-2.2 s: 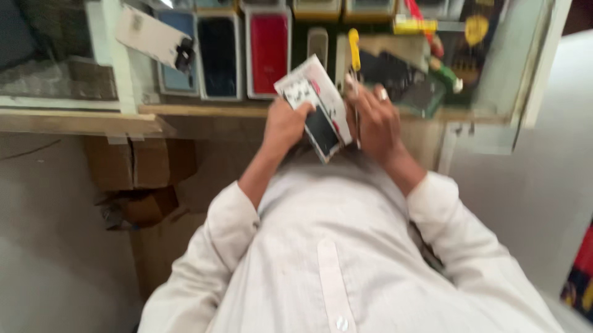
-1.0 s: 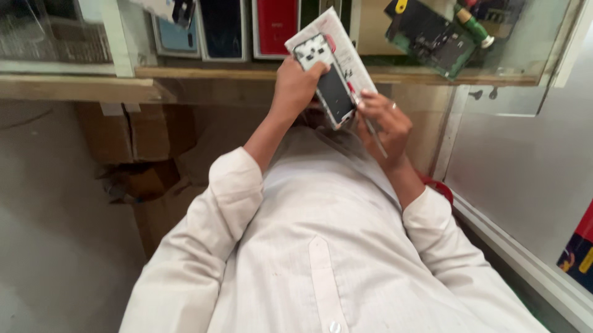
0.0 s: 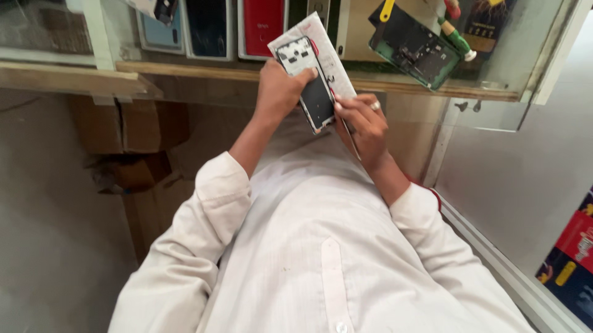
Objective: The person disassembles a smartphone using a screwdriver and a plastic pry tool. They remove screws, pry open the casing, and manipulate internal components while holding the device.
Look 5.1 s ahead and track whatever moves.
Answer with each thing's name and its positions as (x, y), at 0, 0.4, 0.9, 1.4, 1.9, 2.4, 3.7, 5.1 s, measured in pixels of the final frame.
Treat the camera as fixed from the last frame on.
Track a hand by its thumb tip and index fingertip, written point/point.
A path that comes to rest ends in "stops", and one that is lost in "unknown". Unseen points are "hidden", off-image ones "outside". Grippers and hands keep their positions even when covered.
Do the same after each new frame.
metal tweezers: (348, 132) (345, 125) (347, 130) (343, 117) (348, 117) (342, 109) (341, 95) (336, 80)
left hand: (312, 72)/(307, 69) (313, 68)/(308, 67) (316, 70)/(310, 68) (314, 67)/(310, 64) (314, 65)/(308, 63) (313, 64)/(307, 64) (318, 52)/(310, 47) (319, 55)/(312, 50)
right hand: (337, 112)/(337, 107) (335, 106)/(337, 103) (336, 104)/(337, 102) (334, 100)/(334, 93) (334, 97)/(335, 93) (332, 94)/(333, 85) (326, 75)/(330, 70) (320, 60)/(323, 55)

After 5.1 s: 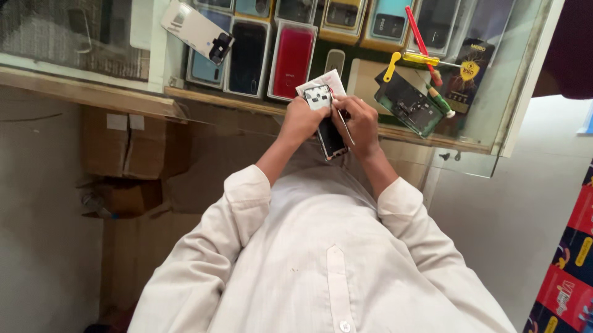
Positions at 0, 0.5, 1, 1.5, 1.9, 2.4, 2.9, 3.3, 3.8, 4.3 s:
opened smartphone frame: (326, 122) (325, 122) (325, 121) (325, 120) (325, 120) (324, 119) (324, 119) (325, 119) (327, 120) (335, 140)
metal tweezers: (345, 125) (346, 125) (346, 126) (346, 126) (344, 125) (345, 124) (345, 124) (344, 124) (359, 126) (375, 122)
left hand: (332, 105)/(326, 102) (331, 107)/(326, 104) (333, 105)/(327, 102) (332, 106)/(327, 103) (332, 104)/(327, 102) (331, 104)/(327, 102) (331, 104)/(327, 100) (332, 103)/(328, 100) (333, 106)/(330, 98) (336, 124)/(336, 117)
right hand: (333, 109)/(337, 105) (334, 108)/(337, 106) (332, 108)/(334, 104) (332, 109)/(335, 106) (333, 108)/(335, 105) (332, 108)/(334, 104) (331, 105)/(333, 100) (330, 105)/(333, 102) (343, 99)/(345, 99) (358, 114)/(352, 114)

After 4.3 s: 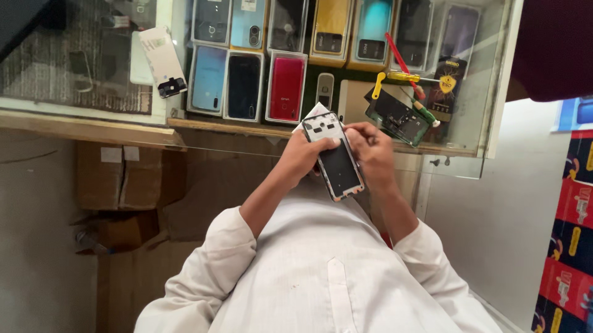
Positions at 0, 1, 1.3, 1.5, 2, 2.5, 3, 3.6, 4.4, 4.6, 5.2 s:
opened smartphone frame: (334, 156) (325, 234) (326, 252) (316, 250) (323, 242) (355, 223) (314, 192) (325, 187) (326, 217) (327, 217) (321, 244)
metal tweezers: (369, 137) (411, 160) (424, 185) (403, 172) (393, 160) (411, 130) (422, 116) (447, 92) (452, 106) stops
yellow pry tool: (378, 86) (378, 86) (378, 86) (378, 86) (378, 86) (378, 86) (378, 86) (378, 86) (376, 92) (375, 81) (379, 174)
left hand: (334, 142)/(333, 135) (331, 202)/(346, 183) (335, 226)/(352, 209) (330, 221)/(348, 207) (343, 216)/(360, 204) (370, 198)/(377, 188) (314, 156)/(330, 147) (320, 151)/(338, 145) (327, 178)/(355, 166) (323, 182)/(350, 165) (336, 211)/(347, 206)
right hand: (353, 131)/(347, 132) (380, 157)/(381, 159) (391, 179)/(385, 184) (383, 182)/(369, 184) (368, 176)/(368, 189) (385, 154)/(391, 166) (407, 122)/(408, 118) (443, 100)/(449, 97) (379, 91)/(374, 89) (380, 84)/(380, 76) (385, 166)/(385, 159)

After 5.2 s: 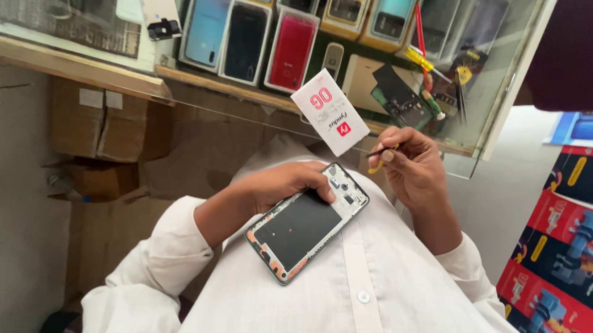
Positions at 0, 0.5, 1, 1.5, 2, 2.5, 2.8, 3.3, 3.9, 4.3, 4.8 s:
yellow pry tool: (380, 160) (356, 171) (355, 178) (367, 182) (361, 167) (361, 178) (361, 178) (366, 183) (366, 186) (370, 186) (370, 160)
right hand: (386, 152)/(387, 145) (356, 172)/(352, 164) (359, 176)/(358, 174) (369, 178)/(366, 175) (368, 172)/(364, 166) (368, 180)/(363, 176) (370, 182)/(364, 178) (370, 184)/(366, 179) (368, 185)/(365, 182) (369, 185)/(369, 182) (375, 164)/(368, 154)

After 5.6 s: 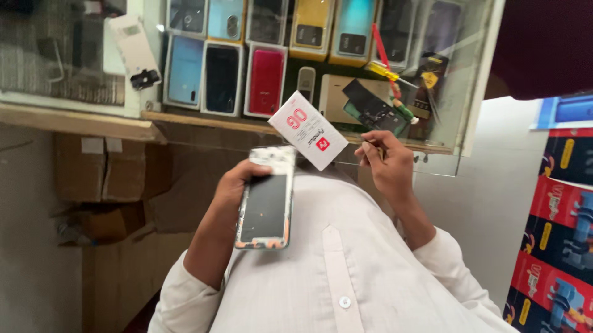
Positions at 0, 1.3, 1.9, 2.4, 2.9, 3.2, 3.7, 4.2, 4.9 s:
opened smartphone frame: (267, 198) (322, 185) (306, 174) (277, 168) (300, 176) (323, 176) (325, 176) (330, 194) (347, 191)
yellow pry tool: (367, 143) hidden hidden (430, 121) stops
red plastic brush: (385, 57) (385, 57) (385, 57) (385, 57) (390, 58) (416, 73) (447, 77) (464, 115) (397, 115)
left hand: (263, 169)/(278, 163) (311, 159)/(314, 147) (294, 148)/(303, 132) (267, 136)/(279, 126) (290, 141)/(296, 136) (316, 143)/(326, 136) (321, 142)/(331, 135) (336, 153)/(341, 150) (351, 156)/(355, 153)
right hand: (366, 143)/(365, 137) (402, 107)/(407, 101) (404, 108)/(410, 102) (382, 94)/(387, 98) (401, 89)/(408, 90) (438, 97)/(445, 94) (474, 96)/(487, 91) (472, 95)/(466, 111) (358, 118)/(361, 109)

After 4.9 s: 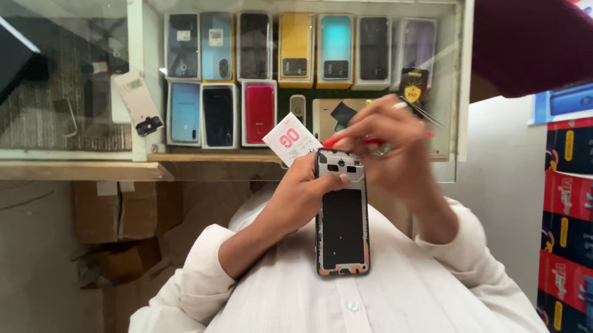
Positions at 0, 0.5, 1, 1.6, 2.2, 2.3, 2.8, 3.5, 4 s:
opened smartphone frame: (342, 213) (339, 214) (330, 212) (304, 211) (312, 215) (317, 218) (323, 229) (322, 256) (314, 259)
red plastic brush: (375, 140) (395, 141) (394, 145) (433, 136) (443, 134) stops
yellow-handled screwdriver: (380, 102) (380, 102) (380, 102) (380, 102) (380, 102) (389, 108) (441, 84) (355, 205) (340, 225)
left hand: (342, 179)/(346, 176) (337, 179)/(342, 173) (330, 178)/(338, 174) (298, 174)/(307, 161) (305, 178)/(313, 168) (311, 182)/(319, 174) (319, 191)/(328, 184) (331, 214)/(341, 209) (323, 218)/(336, 215)
right hand: (342, 145)/(343, 137) (348, 139)/(354, 135) (375, 132)/(375, 130) (429, 138)/(435, 127) (410, 121)/(417, 125) (394, 113)/(401, 106) (441, 92)/(453, 85) (385, 195)/(377, 190) (368, 206)/(368, 202)

